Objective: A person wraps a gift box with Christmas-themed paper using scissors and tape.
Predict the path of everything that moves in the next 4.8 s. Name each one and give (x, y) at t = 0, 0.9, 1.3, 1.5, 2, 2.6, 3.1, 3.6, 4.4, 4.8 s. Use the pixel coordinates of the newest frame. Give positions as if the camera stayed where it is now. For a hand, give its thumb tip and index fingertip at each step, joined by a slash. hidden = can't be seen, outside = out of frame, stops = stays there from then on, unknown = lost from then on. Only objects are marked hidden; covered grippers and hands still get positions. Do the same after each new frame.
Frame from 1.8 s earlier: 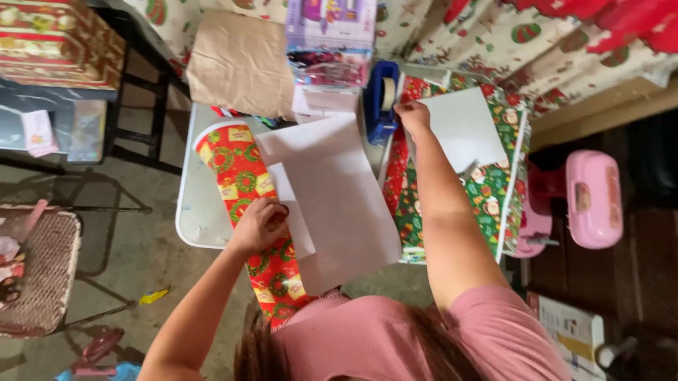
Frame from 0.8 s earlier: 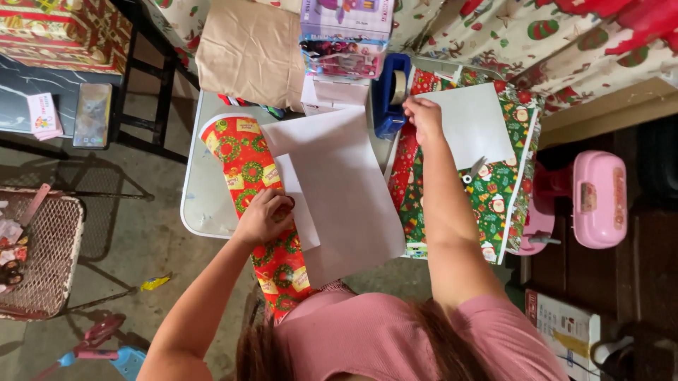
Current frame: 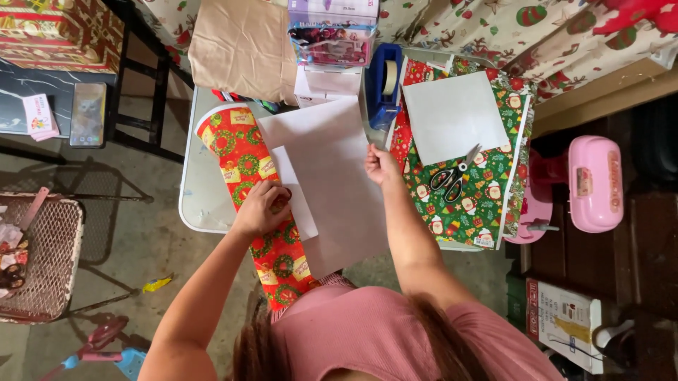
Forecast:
strip of clear tape: (378, 131) (380, 130) (389, 133) (397, 130) (376, 133) (395, 133) (396, 134) (383, 130) (402, 131) (405, 116)
right hand: (370, 141)/(366, 145) (370, 142)/(369, 145) (385, 146)/(389, 147) (403, 145)/(400, 148) (365, 147)/(364, 150) (400, 148)/(401, 150) (402, 148)/(401, 154) (374, 144)/(370, 150) (403, 150)/(407, 150) (426, 110)/(430, 117)

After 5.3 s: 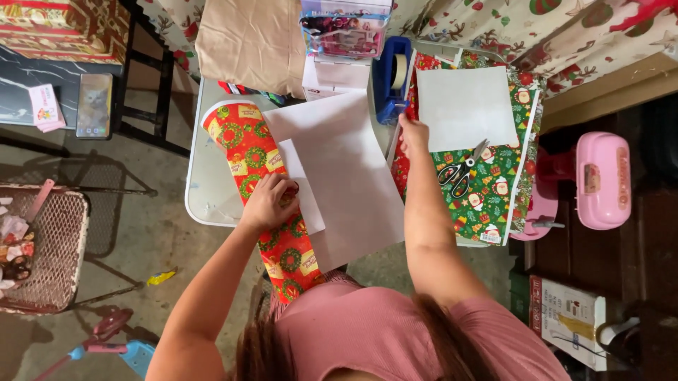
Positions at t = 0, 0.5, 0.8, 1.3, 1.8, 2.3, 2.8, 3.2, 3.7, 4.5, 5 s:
white gift box: (301, 187) (301, 182) (300, 173) (305, 181) (297, 172) (295, 173) (293, 170) (294, 170) (292, 177) (297, 182) (298, 183)
strip of clear tape: (400, 110) (355, 139) (294, 176) (265, 176) (242, 169) (199, 224) (201, 227) hidden hidden hidden hidden
left hand: (298, 202)/(295, 188) (297, 194)/(293, 180) (292, 178)/(294, 173) (252, 169)/(255, 175) (247, 173)/(242, 168) (205, 218)/(201, 209) (203, 219)/(206, 233) (184, 234)/(196, 248) (286, 209)/(280, 189) (290, 200)/(283, 181) (291, 202)/(284, 183)
right hand: (400, 113)/(402, 122) (352, 138)/(361, 156) (295, 175)/(296, 183) (348, 155)/(350, 149) (275, 223)/(273, 217) (283, 223)/(276, 218) (286, 220)/(278, 216) (286, 218)/(282, 216) (301, 204)/(300, 206) (412, 88)/(407, 98) (367, 139)/(366, 145)

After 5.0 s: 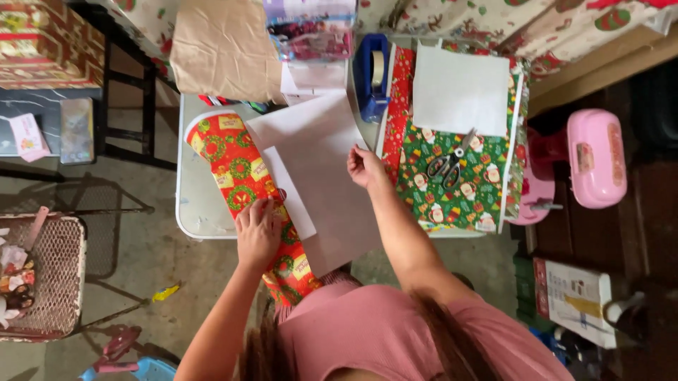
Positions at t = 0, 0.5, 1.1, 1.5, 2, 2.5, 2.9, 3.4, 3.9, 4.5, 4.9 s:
red wreath-patterned wrapping paper: (301, 189) (302, 189) (288, 192) (288, 192) (288, 192) (288, 192) (288, 192) (277, 195) (280, 195) (271, 197) (295, 180)
strip of clear tape: (362, 132) (390, 125) (385, 141) (389, 142) (404, 149) (287, 217) (236, 250) (305, 216) (336, 207) (319, 200) (314, 210)
left hand: (279, 216)/(270, 197) (285, 212)/(282, 196) (385, 117)/(382, 126) (390, 108)/(389, 111) (409, 117)/(406, 115) (243, 172)/(244, 164) (173, 241)/(146, 222) (171, 275)/(155, 261) (187, 280)/(172, 282) (173, 286)/(144, 258) (276, 258)/(267, 227)
right hand: (352, 142)/(352, 148) (398, 143)/(396, 151) (398, 156)/(391, 160) (394, 159)/(389, 163) (411, 165)/(405, 173) (296, 216)/(296, 217) (238, 245)/(247, 254) (316, 209)/(314, 222) (353, 201)/(351, 214) (329, 189)/(328, 200) (321, 199)/(321, 208)

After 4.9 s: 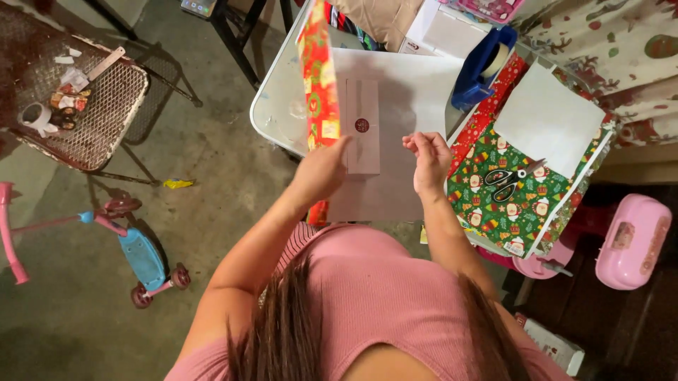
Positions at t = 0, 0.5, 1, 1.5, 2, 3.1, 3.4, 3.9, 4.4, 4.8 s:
red wreath-patterned wrapping paper: (355, 132) (366, 132) (361, 132) (363, 126) (366, 130) (372, 147) (373, 148) (373, 151) (371, 146) (370, 144)
left hand: (342, 171)/(350, 139) (363, 174)/(364, 169) (360, 175)/(364, 167) (319, 216)/(307, 197) (330, 223)/(327, 221) (255, 116)/(255, 125) (257, 107)/(262, 119) (264, 106)/(278, 116) (272, 127)/(265, 128) (265, 101)/(265, 94)
right hand: (419, 132)/(413, 140) (389, 119)/(422, 100) (350, 80)/(378, 41) (358, 66)/(381, 41) (356, 67)/(382, 42) (369, 68)/(392, 40) (372, 66)/(396, 39) (372, 71)/(395, 42) (372, 70)/(393, 42) (372, 65)/(392, 41)

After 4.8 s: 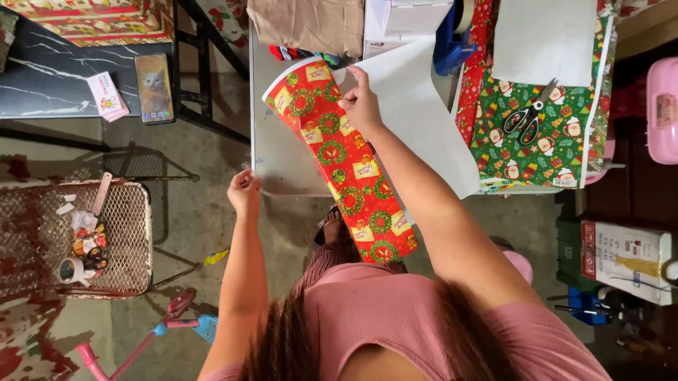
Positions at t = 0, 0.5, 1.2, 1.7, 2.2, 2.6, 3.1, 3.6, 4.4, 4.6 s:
red wreath-patterned wrapping paper: (366, 148) (369, 146) (373, 144) (376, 151) (380, 145) (385, 147) (384, 145) (383, 144) stops
white gift box: hidden hidden hidden hidden (380, 148) (391, 157) stops
left hand: (255, 177)/(251, 171) (256, 197)/(243, 190) (260, 180)/(240, 168) (347, 159)/(334, 123) (372, 159)/(369, 127) (373, 150)/(374, 115) (354, 131)/(369, 105) (355, 122)/(372, 104) (353, 114)/(367, 103) (352, 114)/(366, 103)
right hand: (339, 100)/(348, 68) (342, 98)/(350, 67) (342, 101)/(352, 67) (344, 104)/(354, 71) (396, 208)/(435, 171) (402, 224)/(429, 192) (402, 250)/(438, 220) (401, 244)/(440, 217) (412, 238)/(446, 212) (410, 237)/(442, 213)

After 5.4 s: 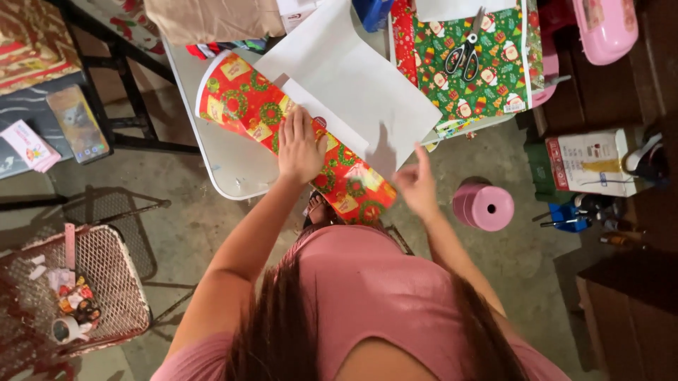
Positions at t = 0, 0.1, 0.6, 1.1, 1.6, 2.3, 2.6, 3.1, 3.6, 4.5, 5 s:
red wreath-patterned wrapping paper: (320, 113) (320, 114) (315, 114) (314, 113) (318, 114) (320, 115) (320, 114) (316, 116) (319, 118) (319, 119) (335, 123)
white gift box: (327, 119) (327, 119) (304, 103) (304, 104) (309, 107) (313, 111) (322, 118) (304, 109) (302, 104) (303, 104) (319, 113)
strip of clear tape: hidden hidden (316, 127) (315, 124) (323, 127) (328, 135) (333, 137) (313, 127) (299, 115) hidden hidden
left hand: (328, 138)/(306, 113) (329, 138)/(312, 114) (323, 133)/(317, 133) (303, 113)/(308, 120) (310, 115)/(306, 119) (313, 118)/(307, 125) (313, 118)/(307, 125) (306, 119)/(301, 121) (281, 104)/(277, 100) (364, 141)/(343, 121) (358, 152)/(349, 143)
right hand: (394, 177)/(418, 143) (392, 151)/(409, 121) (336, 125)/(325, 121) (330, 131)/(326, 134) (327, 135)/(332, 147) (330, 142)/(349, 154) (358, 159)/(376, 156) (325, 159)/(318, 133) (328, 169)/(304, 123) (379, 89)/(393, 59) (394, 83)/(401, 82)

